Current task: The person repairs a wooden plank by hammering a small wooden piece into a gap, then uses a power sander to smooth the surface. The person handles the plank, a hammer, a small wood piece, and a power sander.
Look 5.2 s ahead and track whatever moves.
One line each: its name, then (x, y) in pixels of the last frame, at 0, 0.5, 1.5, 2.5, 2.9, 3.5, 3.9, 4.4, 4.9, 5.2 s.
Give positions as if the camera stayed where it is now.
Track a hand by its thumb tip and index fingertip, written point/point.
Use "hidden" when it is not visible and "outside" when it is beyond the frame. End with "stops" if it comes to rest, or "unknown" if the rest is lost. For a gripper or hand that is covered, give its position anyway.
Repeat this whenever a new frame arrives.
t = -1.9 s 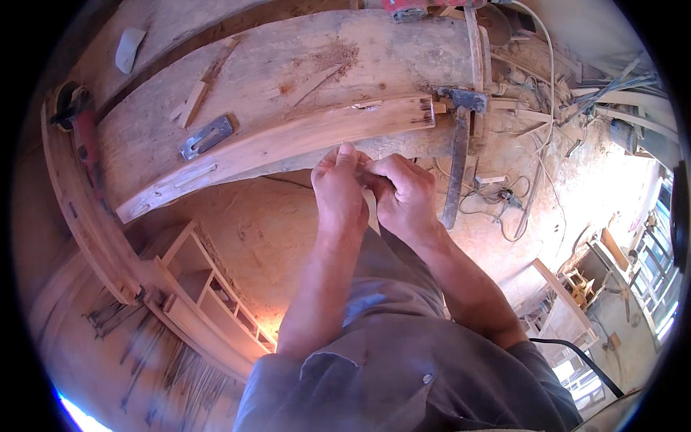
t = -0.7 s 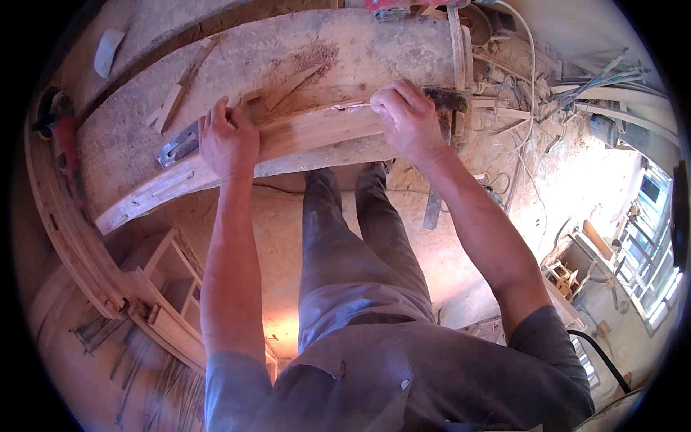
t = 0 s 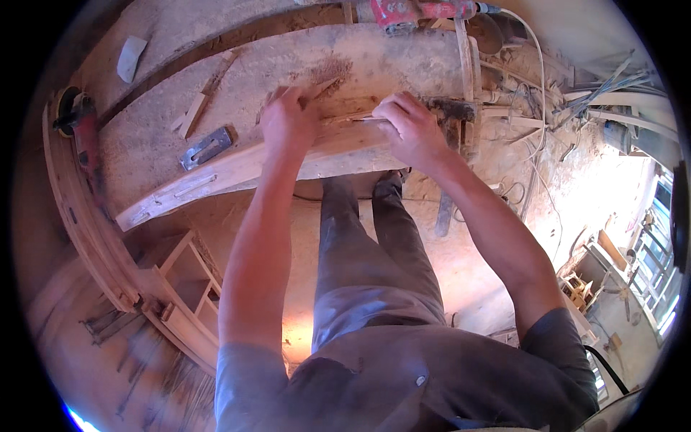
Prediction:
long wooden plank: (270, 156) (270, 156) (277, 156) (277, 155) (272, 155) (281, 154) (278, 150) (262, 160) (252, 167) (243, 170)
thin wooden wedge: (370, 119) (392, 129) (398, 126) (396, 130) (380, 124) (386, 111) (369, 120) (411, 21) outside hidden
flat pointed wood strip: (318, 90) (321, 90) (358, 105) (358, 105) (358, 105) hidden hidden hidden hidden hidden
left hand: (309, 101)/(302, 95) (308, 94)/(307, 79) (363, 134)/(338, 101) (356, 129)/(340, 100) (362, 129)/(340, 101) (371, 127)/(365, 111) (294, 110)/(290, 104) (293, 111)/(291, 112) (298, 118)/(296, 113) (303, 122)/(298, 114)
right hand: (388, 122)/(381, 116) (399, 144)/(398, 132) (419, 119)/(417, 124) (418, 120)/(421, 126) (399, 117)/(398, 119) (391, 115)/(389, 110) (392, 127)/(390, 121) (430, 34)/(425, 28) outside outside

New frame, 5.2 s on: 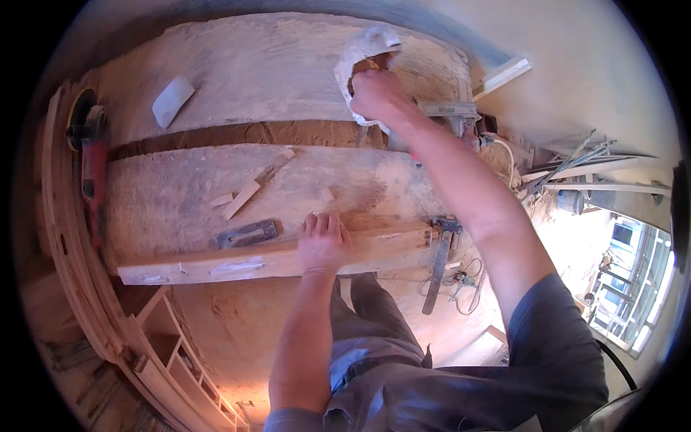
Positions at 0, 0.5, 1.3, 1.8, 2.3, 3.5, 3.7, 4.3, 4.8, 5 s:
long wooden plank: (283, 258) (282, 259) (298, 256) (298, 256) (319, 248) (313, 243) stops
thin wooden wedge: hidden hidden (377, 121) (393, 183) (413, 246) (399, 235) (391, 233) (404, 234) (396, 235) (408, 231)
white cut-open plastic glue jug: (365, 67) (364, 91) (375, 100) (335, 83) hidden hidden hidden hidden hidden hidden
left hand: (339, 225)/(335, 218) (339, 226)/(337, 216) (365, 73)/(378, 43) (301, 34)/(314, 15) (300, 219)/(290, 204) (293, 222)/(285, 212) stops
right hand: (364, 99)/(365, 94) (360, 105)/(361, 96) (392, 133)/(394, 130) (406, 193)/(409, 185) (431, 251)/(430, 247) (415, 240)/(416, 241) (405, 238)/(405, 235) (416, 234)/(417, 234) (406, 237)/(410, 236) (418, 232)/(422, 231)

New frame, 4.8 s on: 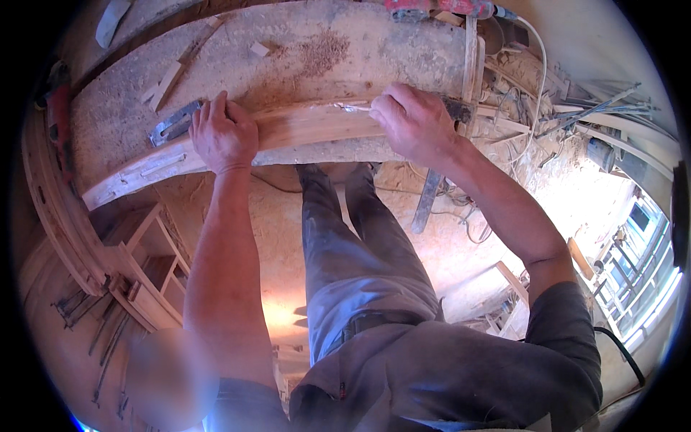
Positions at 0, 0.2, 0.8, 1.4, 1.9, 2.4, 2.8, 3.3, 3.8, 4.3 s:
thin wooden wedge: (361, 108) (383, 106) (387, 119) (401, 121) (377, 107) (377, 114) (383, 115) (371, 126) (373, 116) (364, 109)
right hand: (379, 113)/(383, 111) (398, 108)/(405, 108) (384, 108)/(387, 112) (403, 112)/(399, 111) (404, 117)/(393, 108) (400, 129)/(392, 118) (405, 131)/(396, 114) (386, 130)/(381, 118) (388, 128)/(382, 119) (393, 128)/(385, 112)

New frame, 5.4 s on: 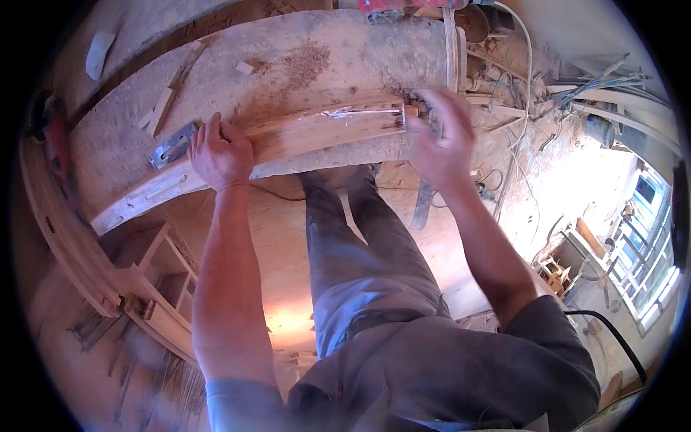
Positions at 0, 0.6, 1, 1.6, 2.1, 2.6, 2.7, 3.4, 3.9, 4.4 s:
long wooden plank: (259, 144) (256, 136) (256, 147) (264, 144) (268, 143) (267, 142) (267, 143) (248, 148) stops
hammer with wooden handle: (429, 173) (444, 163) (403, 150) (443, 166) (409, 150) (407, 148) (409, 148) (414, 153) (423, 115) (375, 84)
left hand: (222, 124)/(220, 114) (237, 112)/(225, 106) (349, 125)/(343, 100) (363, 112)/(360, 99) (358, 110)/(357, 99) (354, 110)/(354, 100) (354, 111)/(354, 100) (293, 112)/(291, 84) (297, 115)/(296, 90) (298, 120)/(295, 90)
right hand: (413, 123)/(420, 99) (426, 175)/(427, 169) (382, 177)/(393, 166) (414, 170)/(428, 170) (389, 164)/(413, 154) (389, 164)/(411, 150) (387, 165)/(409, 151) (390, 168)/(411, 154) (420, 141)/(431, 115) (414, 109)/(396, 85)

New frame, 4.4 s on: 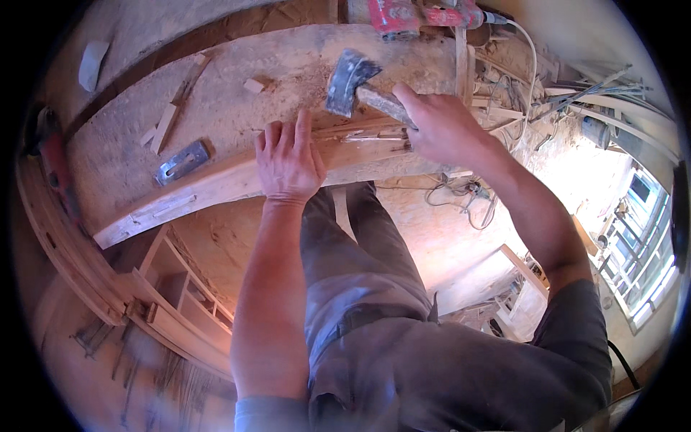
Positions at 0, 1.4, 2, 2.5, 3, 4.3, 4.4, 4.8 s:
long wooden plank: (255, 173) (259, 175) (267, 181) (270, 179) (265, 175) (271, 174) (268, 173) (262, 177)
hammer with wooden handle: (384, 104) (432, 118) (432, 118) (432, 118) (435, 118) (379, 182) (373, 170) (391, 166)
left hand: (307, 140)/(304, 109) (310, 152)/(306, 135) (313, 181)/(300, 159) (311, 180)/(299, 152) (327, 164)/(309, 128) (331, 165)/(317, 137) (330, 165)/(316, 139) (336, 162)/(320, 139)
right hand: (422, 131)/(405, 106) (391, 154)/(406, 126) (397, 167)/(413, 141) (398, 170)/(416, 140) (447, 150)/(457, 126) (381, 214)/(393, 202) (375, 209)/(385, 198) (384, 202)/(392, 187)

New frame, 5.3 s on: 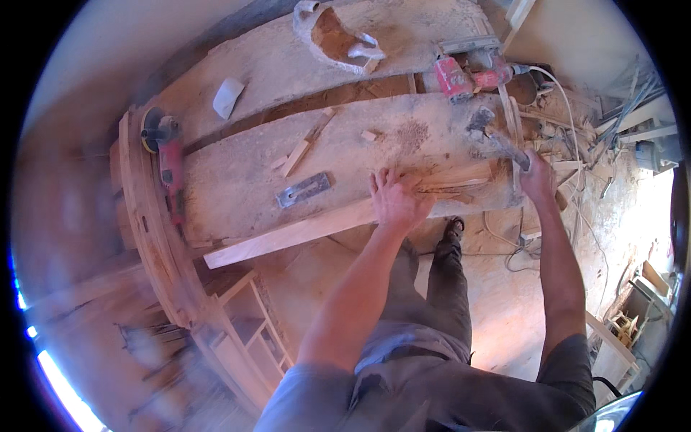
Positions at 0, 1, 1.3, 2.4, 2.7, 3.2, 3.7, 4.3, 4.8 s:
red nail gun: (466, 78) (456, 96) (468, 93) (473, 236) (484, 236) (475, 235) (526, 159) (417, 75) (417, 75)
right hand: (523, 167)/(526, 152) (472, 92)/(468, 73) (481, 87)/(487, 77) (458, 253)/(462, 246) (465, 253)/(471, 245) (461, 257)/(467, 242) (527, 180)/(534, 153) (469, 111)/(470, 89) (506, 169)/(511, 157)

